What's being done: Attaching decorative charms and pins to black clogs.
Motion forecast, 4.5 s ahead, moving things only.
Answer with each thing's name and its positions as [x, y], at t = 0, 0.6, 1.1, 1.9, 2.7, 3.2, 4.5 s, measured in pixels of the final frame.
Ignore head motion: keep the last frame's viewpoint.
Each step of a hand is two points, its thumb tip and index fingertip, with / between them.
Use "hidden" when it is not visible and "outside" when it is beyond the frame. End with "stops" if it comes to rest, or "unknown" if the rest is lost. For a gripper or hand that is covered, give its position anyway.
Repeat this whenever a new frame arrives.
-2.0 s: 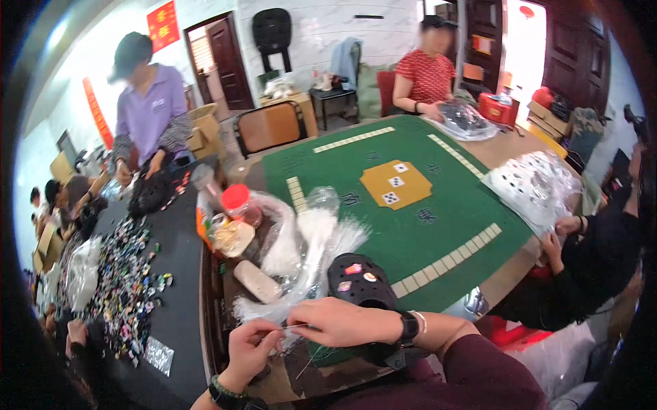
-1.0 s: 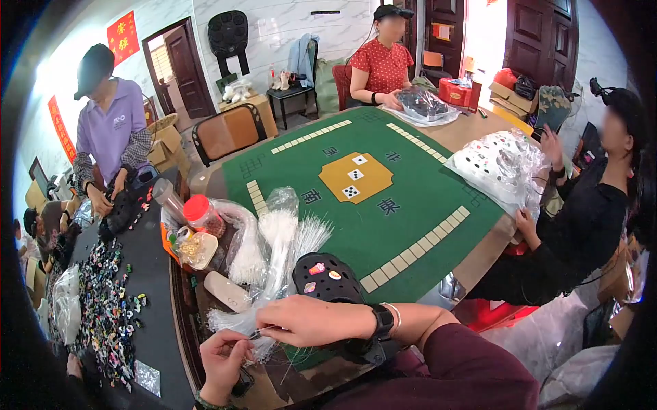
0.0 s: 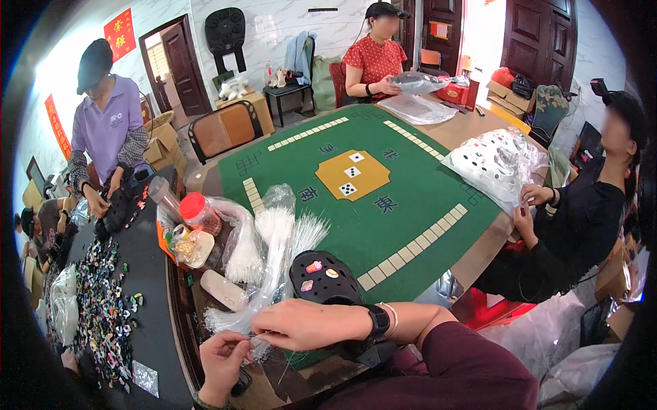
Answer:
thin clear plastic tag strings: [256, 339] [257, 342] [257, 342] [257, 343] [267, 334] [284, 336] [278, 327]
left hand: [246, 343]/[246, 340] [248, 343]/[249, 343] [246, 343]/[248, 343] [248, 344]/[248, 340] [259, 339]/[256, 332] [212, 329]/[208, 322] [270, 323]/[268, 314]
right hand: [265, 339]/[268, 333] [262, 342]/[266, 333] [263, 342]/[267, 333] [264, 342]/[268, 333] [276, 335]/[274, 327] [285, 325]/[286, 319] [284, 324]/[284, 317]

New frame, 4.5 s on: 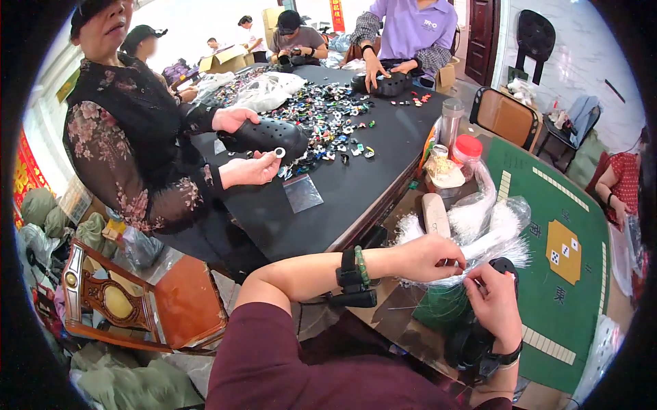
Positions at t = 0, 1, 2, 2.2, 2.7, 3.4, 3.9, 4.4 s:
left hand: [455, 273]/[461, 266] [449, 278]/[450, 277] [448, 271]/[449, 269] [448, 271]/[450, 270] [448, 277]/[450, 275] [443, 242]/[447, 246] [445, 255]/[449, 258] [447, 281]/[452, 279]

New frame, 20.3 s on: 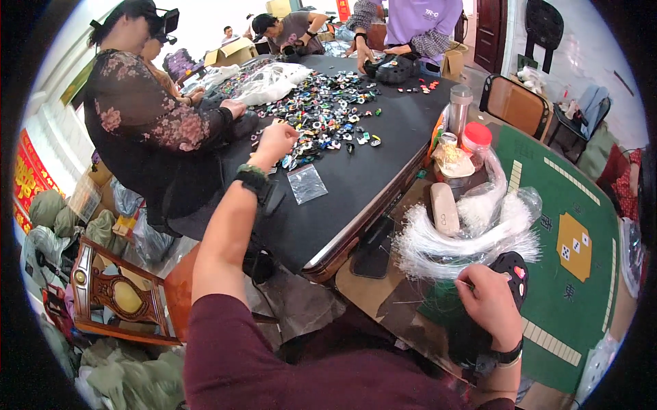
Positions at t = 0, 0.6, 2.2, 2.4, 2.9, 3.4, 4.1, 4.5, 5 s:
rainbow-striped charm with white back: hidden hidden [441, 167] [449, 180] [447, 182] [406, 168] [389, 192] [371, 181] hidden
left hand: [295, 139]/[296, 136] [306, 148]/[306, 145] [428, 173]/[430, 167] [433, 190]/[440, 189] [435, 194]/[439, 189] [404, 171]/[404, 155] [394, 189]/[394, 185] [379, 184]/[380, 177] [286, 114]/[282, 109]

